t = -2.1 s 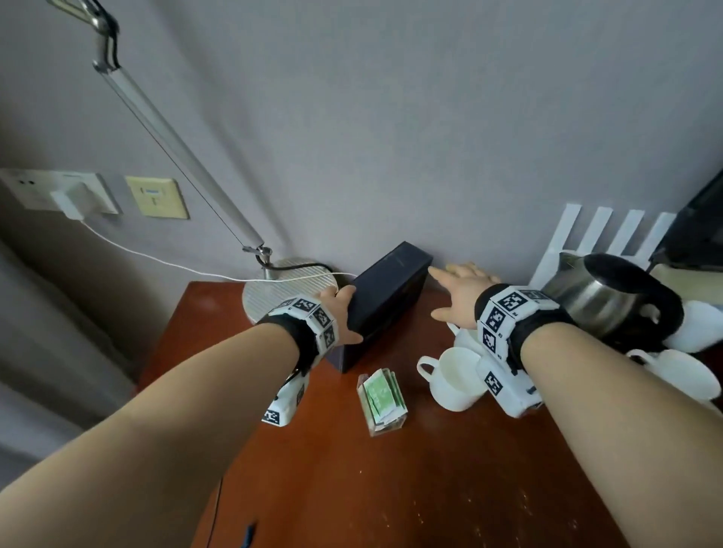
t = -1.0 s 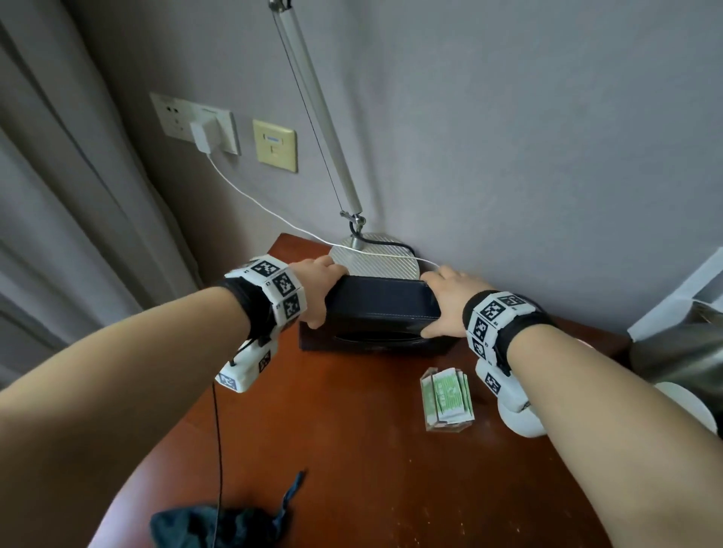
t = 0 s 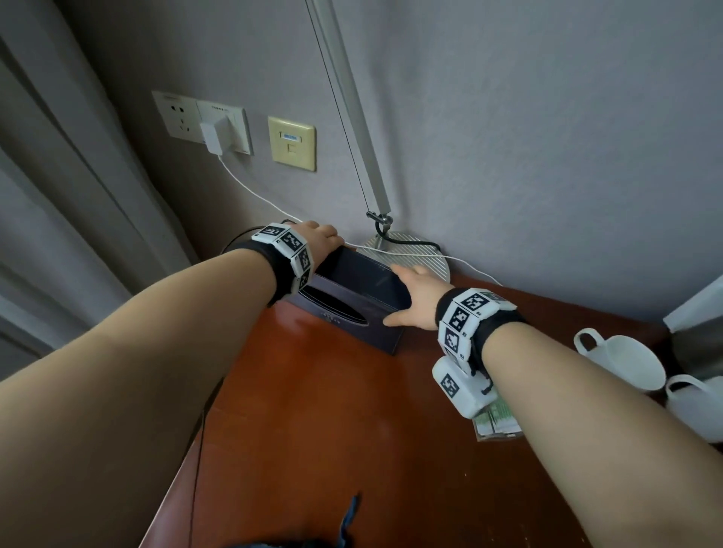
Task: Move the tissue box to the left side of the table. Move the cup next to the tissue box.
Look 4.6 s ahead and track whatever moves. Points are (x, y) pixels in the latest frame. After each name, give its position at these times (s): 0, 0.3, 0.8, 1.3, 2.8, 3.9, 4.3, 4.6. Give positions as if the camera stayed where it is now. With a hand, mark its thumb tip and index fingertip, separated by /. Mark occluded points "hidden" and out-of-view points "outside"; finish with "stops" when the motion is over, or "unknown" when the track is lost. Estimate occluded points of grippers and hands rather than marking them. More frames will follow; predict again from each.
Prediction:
dark blue tissue box: (350, 298) (348, 295) (338, 281) stops
white cup: (584, 411) (584, 411) (584, 411) (584, 411) (631, 431) (276, 371) (291, 350) (293, 336)
white cup: hidden hidden hidden hidden outside (345, 360) (342, 356) (339, 346)
left hand: (299, 281)/(339, 239) (303, 269)/(339, 233) (377, 278)/(397, 227) (631, 408)/(627, 344) (678, 475)/(652, 391) (269, 401)/(278, 331) (275, 377)/(286, 309) (272, 358)/(283, 296)
right hand: (382, 321)/(392, 259) (378, 313)/(389, 257) (468, 315)/(480, 251) outside outside (324, 379)/(360, 331) (333, 383)/(347, 316) (328, 369)/(353, 302)

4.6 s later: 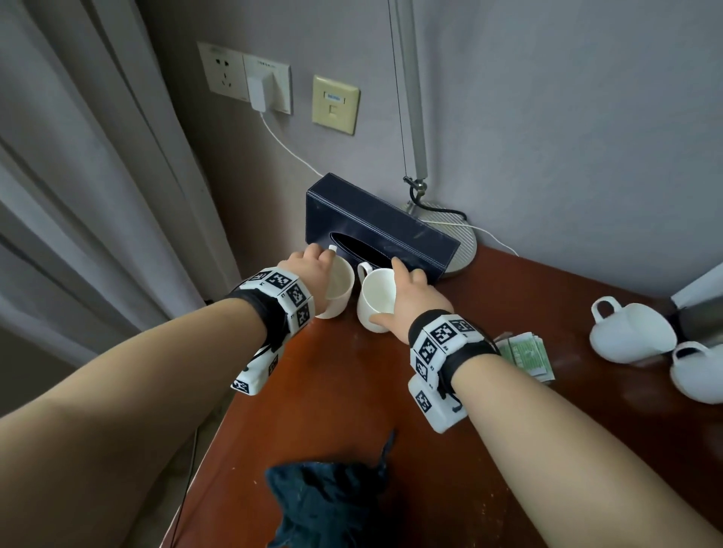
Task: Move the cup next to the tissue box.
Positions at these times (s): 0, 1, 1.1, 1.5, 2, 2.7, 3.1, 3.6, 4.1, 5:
white cup: (377, 299) (377, 285) stops
white cup: (631, 332) (631, 332) (631, 332) (631, 332) (647, 336) (680, 355) (600, 350) (333, 363) (307, 357) (309, 353)
white cup: (699, 373) (699, 373) (699, 373) (699, 373) (709, 372) outside (666, 364) (424, 387) (368, 366) (361, 361)
left hand: (320, 303)/(330, 248) (453, 328)/(466, 251) (514, 345)/(522, 269) (651, 378)/(653, 320) (667, 359)/(656, 309) (674, 380)/(677, 316) (585, 377)/(600, 290) (321, 385)/(346, 305) (287, 372)/(318, 312) (290, 364)/(324, 304)
right hand: (373, 316)/(396, 256) (476, 332)/(484, 282) (530, 339)/(536, 290) outside (707, 385)/(716, 337) outside (649, 391)/(658, 327) (421, 410)/(424, 351) (363, 384)/(378, 330) (365, 375)/(374, 314)

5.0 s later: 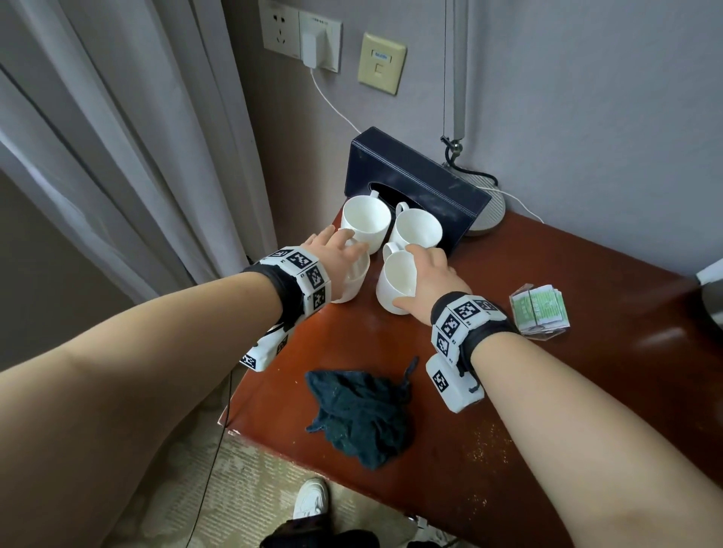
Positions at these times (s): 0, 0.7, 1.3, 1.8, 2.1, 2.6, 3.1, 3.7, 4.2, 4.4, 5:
white cup: (350, 273) (339, 264) stops
white cup: outside outside outside outside outside outside outside outside outside outside (438, 350)
white cup: outside outside outside outside outside outside outside outside outside outside (519, 347)
left hand: (331, 287)/(363, 240) (594, 347)/(605, 266) outside outside outside outside outside outside outside outside (407, 371)/(435, 276)
right hand: (397, 301)/(407, 251) (564, 339)/(586, 278) outside outside outside outside outside outside outside outside (520, 375)/(522, 294)

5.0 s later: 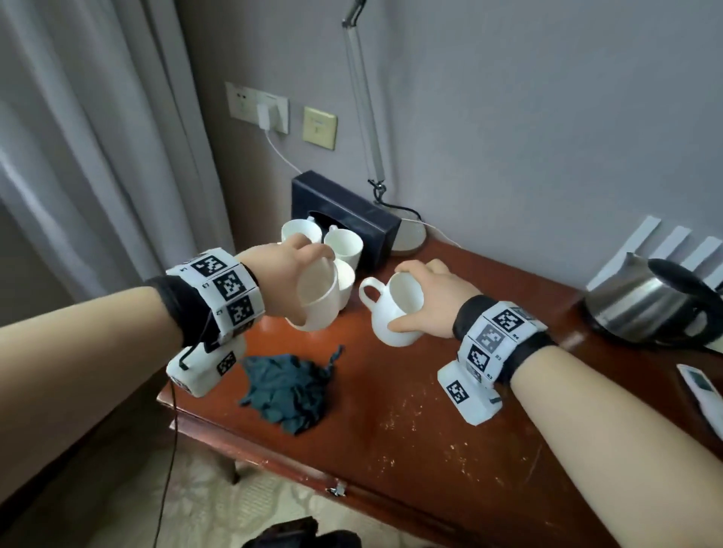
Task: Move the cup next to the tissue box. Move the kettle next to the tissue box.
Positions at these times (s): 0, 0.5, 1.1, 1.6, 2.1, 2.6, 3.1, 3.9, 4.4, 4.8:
white cup: (316, 294) (256, 317) (263, 322) (261, 322) (243, 286) stops
white cup: (395, 308) (310, 318) (308, 317) (313, 320) hidden hidden hidden hidden (335, 321) (335, 321)
steel kettle with black handle: (650, 301) (650, 301) (650, 301) (650, 301) (650, 301) (650, 301) (634, 299) (614, 299) (510, 231) (462, 241)
left hand: (303, 321)/(328, 255) (240, 330)/(263, 281) (253, 335)/(272, 283) (271, 325)/(273, 273) (419, 321)/(423, 255) (597, 318)/(590, 266) (634, 295)/(619, 254) (632, 294)/(610, 265) (524, 230)/(501, 192) (469, 239)/(447, 203)
right hand: (389, 323)/(395, 269) (301, 325)/(315, 284) (295, 332)/(316, 289) (308, 335)/(325, 292) (440, 320)/(460, 280) (670, 322)/(690, 294) (686, 309)/(693, 285) (680, 300)/(665, 274) (567, 227)/(552, 200) (505, 234)/(492, 213)

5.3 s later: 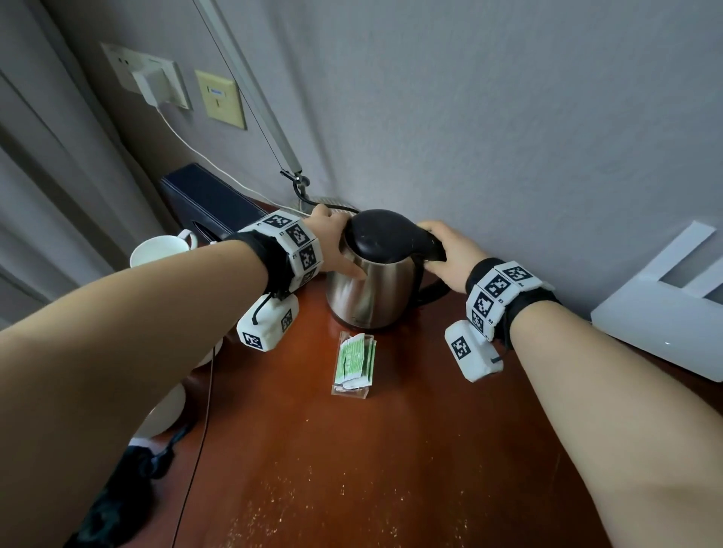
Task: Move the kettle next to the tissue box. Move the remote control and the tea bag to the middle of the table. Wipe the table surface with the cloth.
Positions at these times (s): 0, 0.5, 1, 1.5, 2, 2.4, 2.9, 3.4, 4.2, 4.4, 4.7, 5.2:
white remote control: outside outside outside outside (679, 430) (494, 392) (286, 404) (284, 362) (267, 341) (266, 341) (259, 349) (259, 349)
clear holder of green tea bags: (355, 364) (355, 364) (355, 364) (355, 364) (355, 364) (354, 366) (354, 369) (355, 353) (325, 345) (319, 341) (312, 347) (312, 349)
dark teal cloth: (122, 497) (122, 497) (122, 497) (122, 497) (122, 497) (122, 497) (122, 497) (122, 497) (122, 497) (122, 497) (122, 497) (115, 476)
left hand: (367, 276)/(346, 216) (434, 290)/(428, 209) (644, 462)/(654, 386) (623, 502)/(615, 443) (681, 431)/(649, 424) (484, 379)/(480, 379) (282, 411)/(283, 378) (259, 374)/(277, 338) (260, 377)/(240, 330) (254, 377)/(240, 332) (234, 419)/(239, 365) (99, 532)/(123, 455)
right hand: (428, 263)/(415, 232) (486, 288)/(493, 234) outside outside (671, 467)/(695, 396) (495, 427)/(499, 353) (335, 403)/(344, 343) (341, 390)/(352, 334) (319, 379)/(332, 318) (314, 374)/(326, 315) (294, 383)/(305, 316) (175, 483)/(188, 463)

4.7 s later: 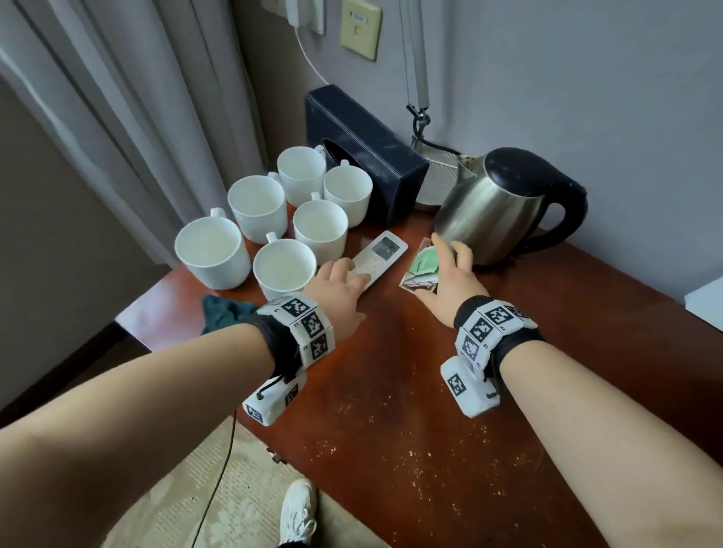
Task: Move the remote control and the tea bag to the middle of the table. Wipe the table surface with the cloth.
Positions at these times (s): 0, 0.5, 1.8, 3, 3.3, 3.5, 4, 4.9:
dark teal cloth: (226, 312) (253, 336) (190, 297) (357, 376) (318, 424) (298, 491) (373, 368) (330, 425)
left hand: (366, 306)/(370, 264) (259, 366)/(275, 315) (158, 308)/(168, 274) (267, 388)/(247, 342) stops
right hand: (416, 289)/(433, 233) (321, 342)/(324, 333) (253, 375)/(259, 369) (341, 388)/(355, 345) (306, 459)/(311, 401) (317, 489)/(285, 465) (379, 402)/(373, 362) (367, 448)/(349, 421)

